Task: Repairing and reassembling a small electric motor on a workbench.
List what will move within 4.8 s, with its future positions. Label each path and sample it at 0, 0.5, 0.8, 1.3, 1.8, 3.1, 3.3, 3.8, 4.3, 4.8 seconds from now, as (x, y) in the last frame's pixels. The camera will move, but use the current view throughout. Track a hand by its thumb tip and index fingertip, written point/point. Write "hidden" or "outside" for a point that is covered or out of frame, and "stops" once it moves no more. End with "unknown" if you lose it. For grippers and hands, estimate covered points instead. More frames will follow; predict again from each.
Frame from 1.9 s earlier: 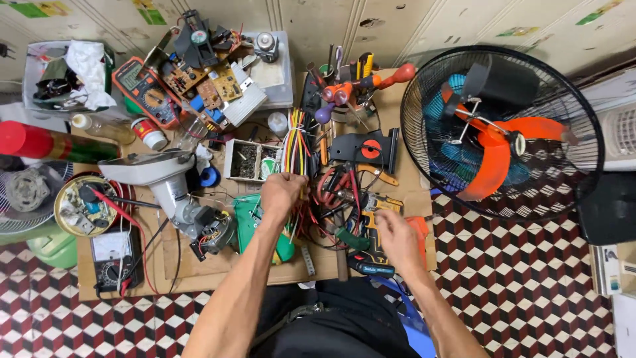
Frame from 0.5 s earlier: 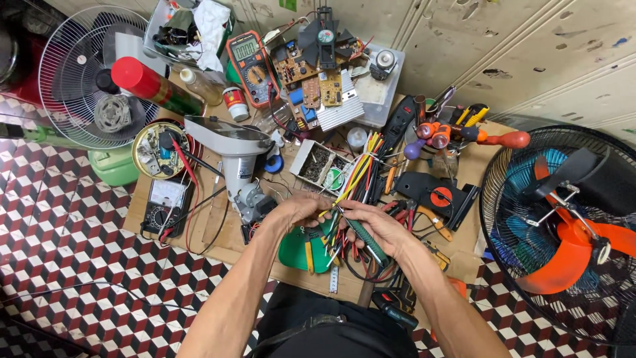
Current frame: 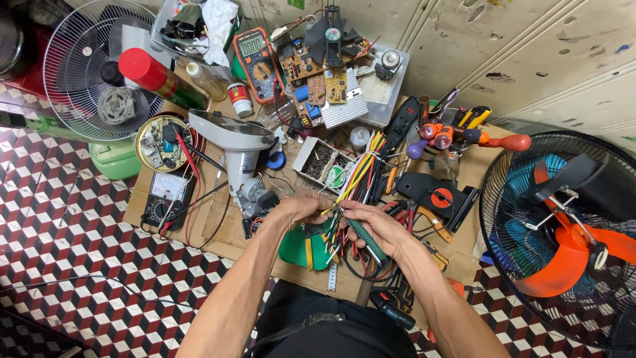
green-handled cutter: (365, 240) (361, 238) (351, 238) (355, 236) hidden (342, 255) stops
short yellow heat-shrink sleeve: hidden hidden hidden hidden (291, 251) hidden hidden hidden (277, 261) (270, 238)
bundle of colored heat-shrink tubing: (363, 180) (351, 180) (347, 181) (344, 187) (339, 202) stops
left hand: (331, 203)/(334, 207) (325, 207)/(323, 206) (320, 211)/(318, 209) (318, 211)/(314, 209) (282, 267)/(273, 236) (237, 244)/(238, 239) (238, 245)/(238, 240) (235, 248)/(236, 242) (234, 252)/(232, 244) (243, 244)/(243, 243)
right hand: (349, 213)/(340, 203) (342, 216)/(336, 201) (335, 214)/(333, 200) (340, 210)/(337, 200) (309, 247)/(298, 245) (257, 253)/(262, 239) (245, 253)/(247, 243) (241, 257)/(240, 248) (266, 247)/(267, 254) (277, 237)/(283, 225)

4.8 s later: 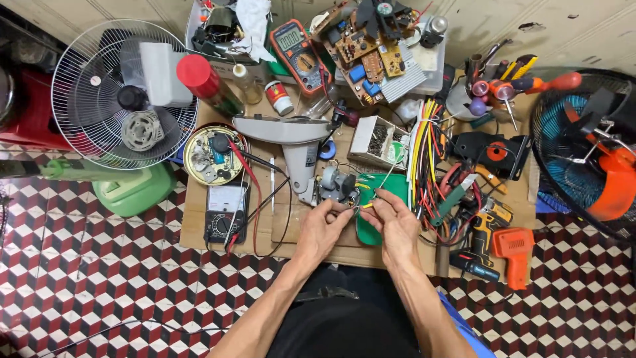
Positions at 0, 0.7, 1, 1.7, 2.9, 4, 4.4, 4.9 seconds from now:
short yellow heat-shrink sleeve: (367, 206) (365, 205) (366, 205) (365, 206) (344, 198) (345, 208) (343, 203) (349, 210)
right hand: (377, 201)/(375, 192) (376, 199)/(374, 193) (377, 198)/(375, 193) (374, 199)/(373, 196) (353, 223)/(358, 204) (343, 229)/(349, 224) (343, 230)/(349, 225) (358, 214)/(355, 210)

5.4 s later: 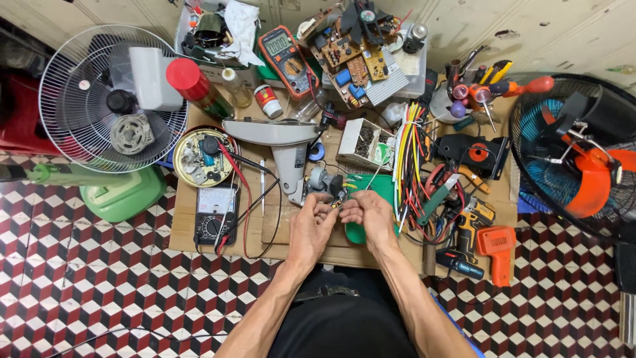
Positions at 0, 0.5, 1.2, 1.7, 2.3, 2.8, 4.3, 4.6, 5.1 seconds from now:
left hand: (336, 210)/(328, 198) (335, 208)/(327, 198) (334, 201)/(332, 201) (342, 199)/(337, 195) (340, 193)/(339, 195) stops
right hand: (356, 194)/(349, 198) (346, 188)/(343, 193) (346, 196)/(343, 195) (355, 192)/(350, 186) (350, 197)/(345, 192) stops

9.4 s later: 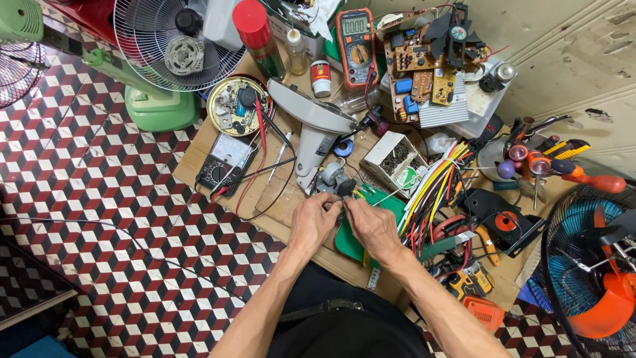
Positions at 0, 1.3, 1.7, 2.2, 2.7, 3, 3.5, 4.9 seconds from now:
right hand: (349, 209)/(349, 202) (349, 208)/(346, 194) (347, 207)/(345, 200) (344, 204)/(347, 201) (343, 202)/(345, 197) (342, 203)/(345, 198) (342, 206)/(340, 191) (356, 203)/(349, 205)

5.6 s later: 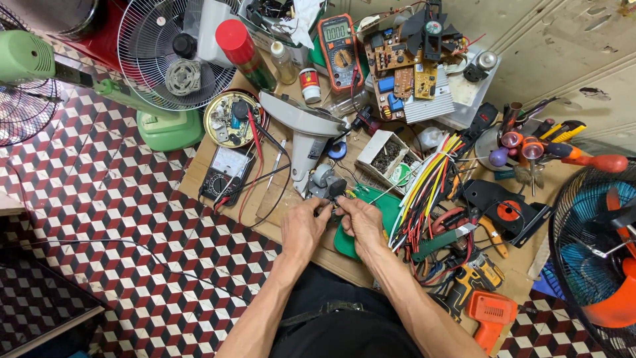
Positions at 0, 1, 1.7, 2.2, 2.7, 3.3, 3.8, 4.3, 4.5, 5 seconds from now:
left hand: (330, 207)/(325, 203) (331, 210)/(331, 211) (331, 205)/(328, 210) (330, 203)/(327, 209) (342, 214)/(333, 211) (342, 206)/(337, 203) (345, 207)/(340, 204) (295, 209)/(296, 202) (284, 220)/(283, 227) (272, 199)/(272, 208)
right hand: (341, 199)/(343, 206) (340, 200)/(341, 204) (340, 200)/(342, 206) (338, 200)/(341, 209) (339, 200)/(343, 207) (495, 291)/(492, 289) (463, 231)/(460, 229) (388, 250)/(390, 253) (377, 249)/(378, 244) (345, 248)/(346, 254)

